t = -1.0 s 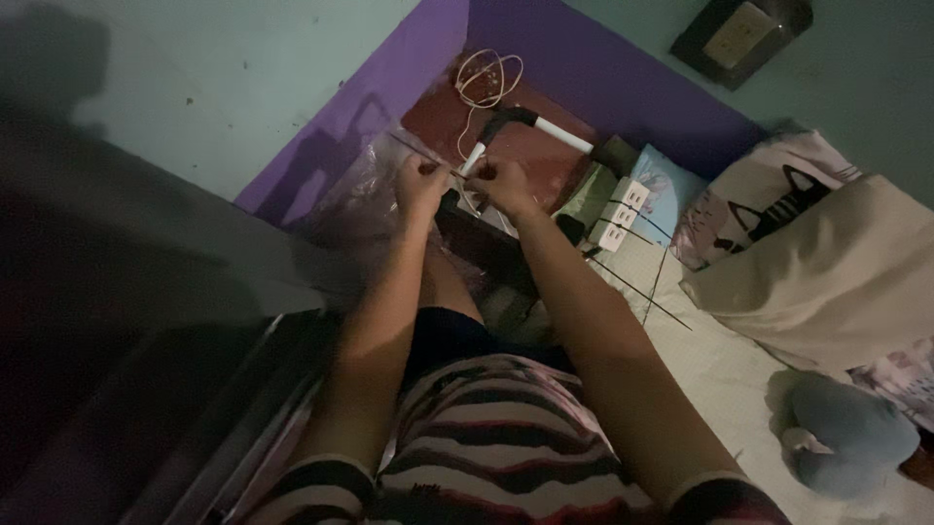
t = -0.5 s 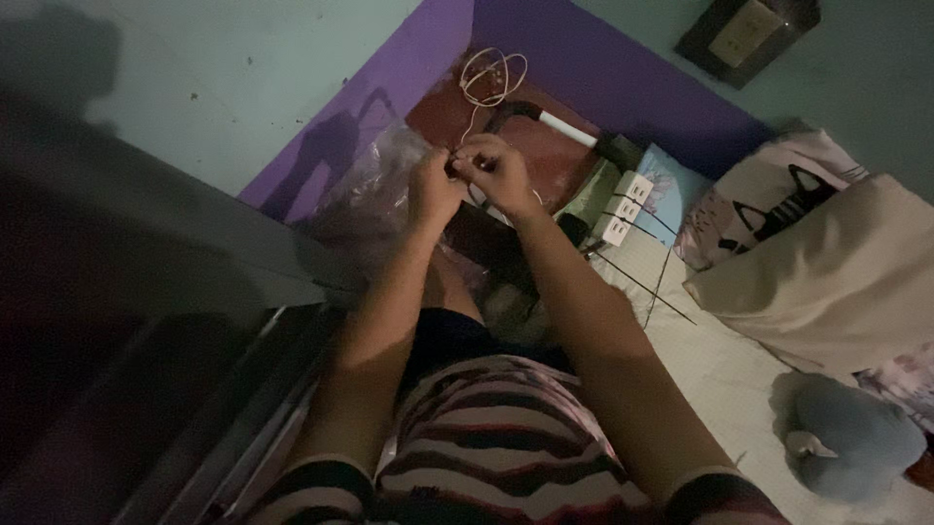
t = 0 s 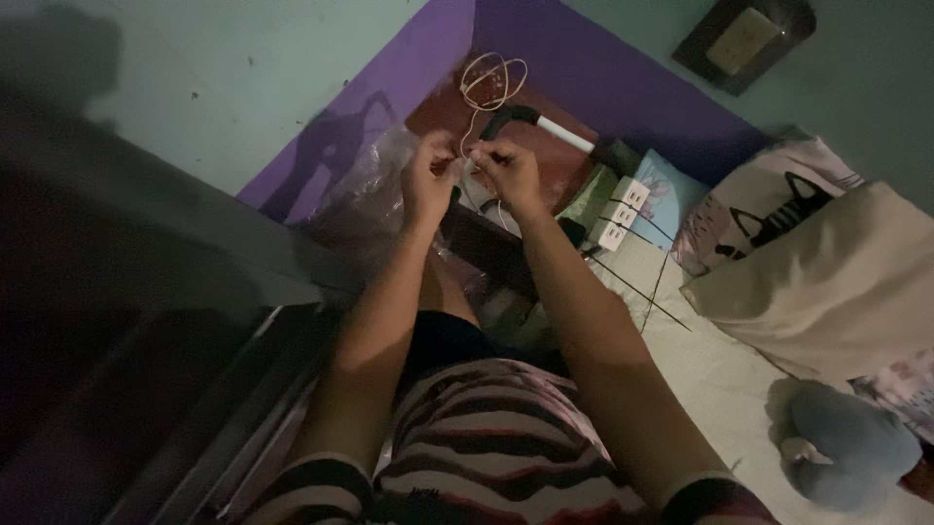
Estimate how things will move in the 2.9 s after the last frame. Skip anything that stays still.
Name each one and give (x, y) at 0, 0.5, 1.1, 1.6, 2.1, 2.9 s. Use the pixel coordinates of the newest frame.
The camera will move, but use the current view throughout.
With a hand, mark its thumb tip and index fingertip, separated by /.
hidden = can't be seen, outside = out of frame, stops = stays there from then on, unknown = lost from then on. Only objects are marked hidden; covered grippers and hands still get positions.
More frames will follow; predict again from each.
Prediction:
right hand: (475, 151)/(474, 149) (474, 158)/(475, 159) (478, 156)/(479, 159) (479, 155)/(479, 158) (477, 158)/(475, 159) (460, 169)/(466, 155)

